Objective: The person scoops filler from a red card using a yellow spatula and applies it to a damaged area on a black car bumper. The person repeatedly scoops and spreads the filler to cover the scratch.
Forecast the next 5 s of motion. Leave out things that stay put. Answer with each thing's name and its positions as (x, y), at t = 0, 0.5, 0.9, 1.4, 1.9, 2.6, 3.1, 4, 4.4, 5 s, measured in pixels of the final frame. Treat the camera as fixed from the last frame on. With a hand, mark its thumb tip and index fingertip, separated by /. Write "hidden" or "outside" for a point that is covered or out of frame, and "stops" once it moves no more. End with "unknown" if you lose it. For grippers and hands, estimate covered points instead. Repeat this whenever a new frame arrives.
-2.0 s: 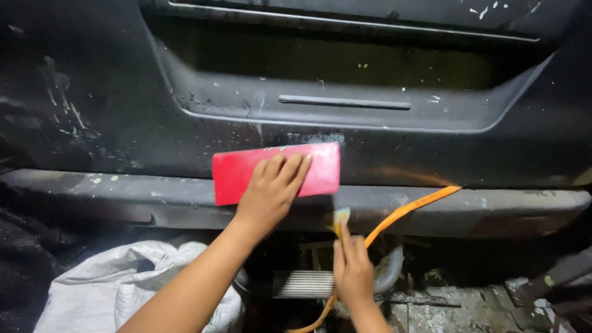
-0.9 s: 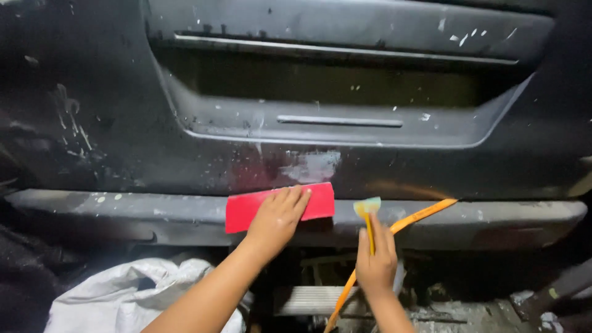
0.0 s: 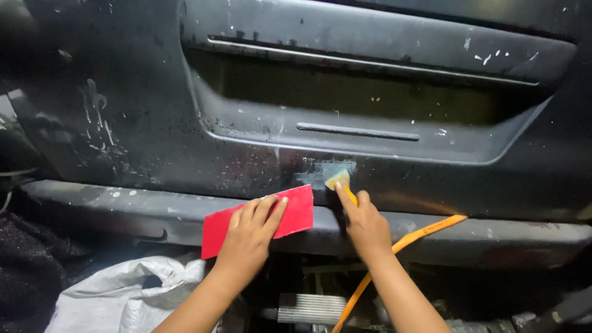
red rectangular card: (258, 221) (313, 189) (324, 191) (305, 229) (285, 267) (256, 319) outside outside outside (272, 320)
small yellow spatula: (343, 187) (369, 249) (369, 263) (361, 267) (310, 312) outside outside (343, 327) outside outside
left hand: (260, 232)/(283, 202) (326, 201)/(343, 176) (338, 203)/(356, 182) (296, 249)/(323, 214) (246, 279)/(246, 264) (253, 325)/(257, 318) outside outside (260, 330)/(268, 319) outside
right hand: (357, 217)/(339, 187) (366, 268)/(367, 244) (364, 281)/(367, 258) (370, 277)/(363, 267) (317, 292)/(312, 292) outside outside outside/(350, 327) outside/(317, 332) outside

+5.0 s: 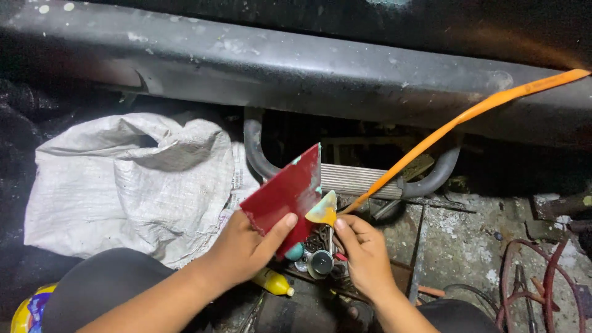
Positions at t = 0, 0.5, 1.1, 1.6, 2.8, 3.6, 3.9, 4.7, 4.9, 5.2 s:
red rectangular card: (290, 201) (304, 216) (296, 230) (260, 194) (300, 217) (257, 178) (290, 191) (292, 218) (271, 189) (276, 180)
small yellow spatula: (328, 216) (331, 219) (340, 219) (365, 211) (334, 218) (352, 204) (333, 215) (333, 223) (347, 210) (348, 215)
left hand: (293, 219)/(291, 237) (304, 238)/(315, 204) (293, 224)/(300, 226) (265, 198)/(272, 202) (307, 229)/(305, 242) (268, 184)/(274, 183) (296, 211)/(299, 219) (294, 213)/(304, 209) (265, 186)/(277, 174) (285, 211)/(288, 195)
right hand: (339, 223)/(328, 220) (341, 224)/(330, 222) (351, 236)/(346, 216) (373, 221)/(365, 210) (343, 219)/(333, 224) (361, 213)/(355, 204) (344, 218)/(333, 224) (342, 234)/(337, 218) (359, 220)/(352, 205) (358, 220)/(348, 225)

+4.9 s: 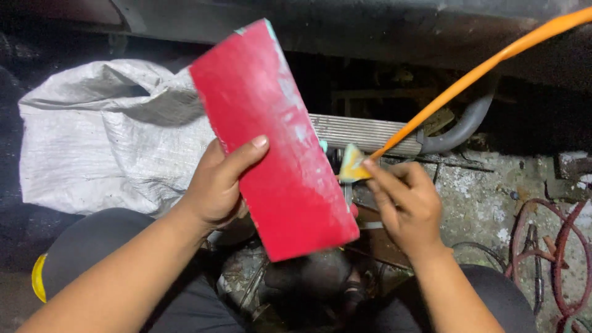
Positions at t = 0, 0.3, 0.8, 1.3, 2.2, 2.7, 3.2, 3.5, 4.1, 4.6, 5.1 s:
red rectangular card: (275, 145) (280, 134) (309, 172) (306, 185) (302, 159) (310, 180) (279, 150) (285, 134) (304, 162) (307, 169) (287, 160)
small yellow spatula: (361, 169) (360, 174) (358, 185) (360, 184) (357, 178) (383, 170) (369, 168) (352, 177) (342, 173) (366, 166) (352, 173)
left hand: (268, 141)/(282, 127) (292, 169)/(295, 152) (306, 191)/(311, 182) (307, 174)/(316, 175) (298, 184)/(301, 179) (313, 181)/(315, 187) (279, 143)/(289, 136) (296, 165)/(297, 165) (317, 189)/(309, 203) (313, 187)/(312, 200) (289, 153)/(301, 153)
right hand: (373, 180)/(367, 163) (371, 180)/(361, 185) (364, 182)/(357, 184) (373, 195)/(370, 177) (367, 176)/(362, 176) (392, 177)/(390, 167) (386, 176)/(377, 166) (366, 182)/(360, 179) (350, 174)/(338, 177) (378, 173)/(368, 169) (366, 182)/(358, 166)

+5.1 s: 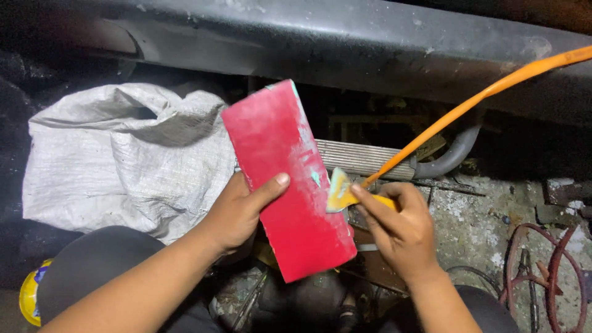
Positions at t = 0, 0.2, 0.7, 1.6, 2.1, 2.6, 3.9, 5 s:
red rectangular card: (288, 181) (257, 139) (299, 180) (313, 191) (313, 191) (314, 188) (293, 174) (266, 151)
small yellow spatula: (349, 195) (384, 177) (335, 196) (333, 199) (331, 201) (337, 193) (337, 191) (377, 173)
left hand: (290, 176)/(301, 175) (270, 162)/(271, 150) (306, 205)/(298, 222) (312, 213)/(324, 174) (314, 213)/(321, 197) (315, 210)/(325, 171) (304, 195)/(300, 200) (266, 150)/(269, 147)
right hand: (362, 204)/(355, 189) (392, 188)/(387, 177) (344, 204)/(335, 193) (342, 206)/(329, 206) (338, 207)/(326, 219) (346, 200)/(335, 211) (347, 197)/(337, 193) (385, 181)/(377, 171)

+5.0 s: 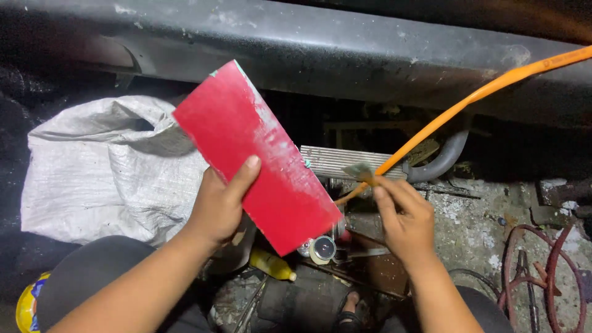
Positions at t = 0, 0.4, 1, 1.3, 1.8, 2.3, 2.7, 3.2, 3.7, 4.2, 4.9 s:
red rectangular card: (258, 159) (283, 183) (296, 200) (266, 171) (301, 236) (292, 229) (281, 233) (281, 225) (269, 169) (270, 179) (268, 159)
small yellow spatula: (368, 178) (337, 198) (341, 201) (351, 189) (366, 196) (374, 189) (360, 199) (349, 201) (361, 190) (328, 195) (329, 198)
left hand: (259, 159)/(262, 155) (296, 201)/(299, 191) (291, 189)/(299, 183) (253, 163)/(263, 151) (286, 217)/(325, 225) (296, 231)/(316, 244) (293, 244)/(297, 253) (287, 222)/(297, 231) (276, 183)/(276, 172) (261, 167)/(264, 151) (279, 177)/(276, 183)
right hand: (376, 185)/(367, 176) (347, 203)/(340, 201) (357, 213)/(352, 194) (367, 203)/(363, 184) (378, 199)/(370, 195) (392, 196)/(386, 186) (377, 203)/(370, 192) (362, 205)/(354, 197) (374, 209)/(371, 193) (353, 207)/(338, 193) (342, 203)/(335, 194)

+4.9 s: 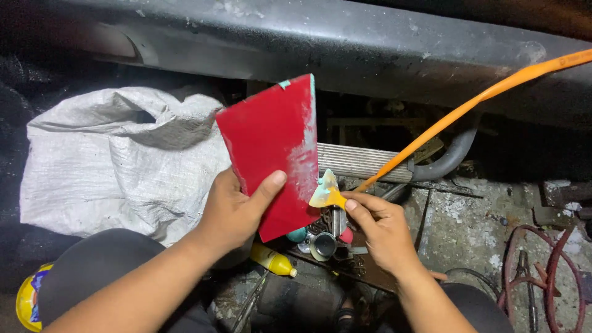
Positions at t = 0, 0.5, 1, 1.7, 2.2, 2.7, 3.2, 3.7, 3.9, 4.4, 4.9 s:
red rectangular card: (275, 155) (287, 180) (263, 154) (300, 172) (288, 180) (258, 134) (287, 173) (320, 208) (299, 189) (282, 174) (278, 207)
small yellow spatula: (335, 196) (355, 188) (370, 181) (337, 192) (342, 193) (345, 187) (338, 184) (360, 177) (390, 173) (356, 186) (380, 184)
left hand: (286, 174)/(283, 180) (290, 170)/(290, 165) (261, 146)/(259, 134) (299, 192)/(303, 187) (274, 162)/(281, 143) (266, 161)/(269, 145) (302, 197)/(306, 202) (323, 226)/(318, 234) (302, 192)/(304, 203) (266, 160)/(273, 142) (296, 218)/(302, 195)
right hand: (348, 202)/(341, 193) (365, 198)/(357, 184) (376, 190)/(367, 177) (350, 203)/(340, 192) (359, 207)/(356, 189) (360, 202)/(354, 190) (350, 195)/(342, 187) (369, 190)/(359, 182) (399, 190)/(392, 179) (373, 200)/(368, 182) (396, 191)/(385, 186)

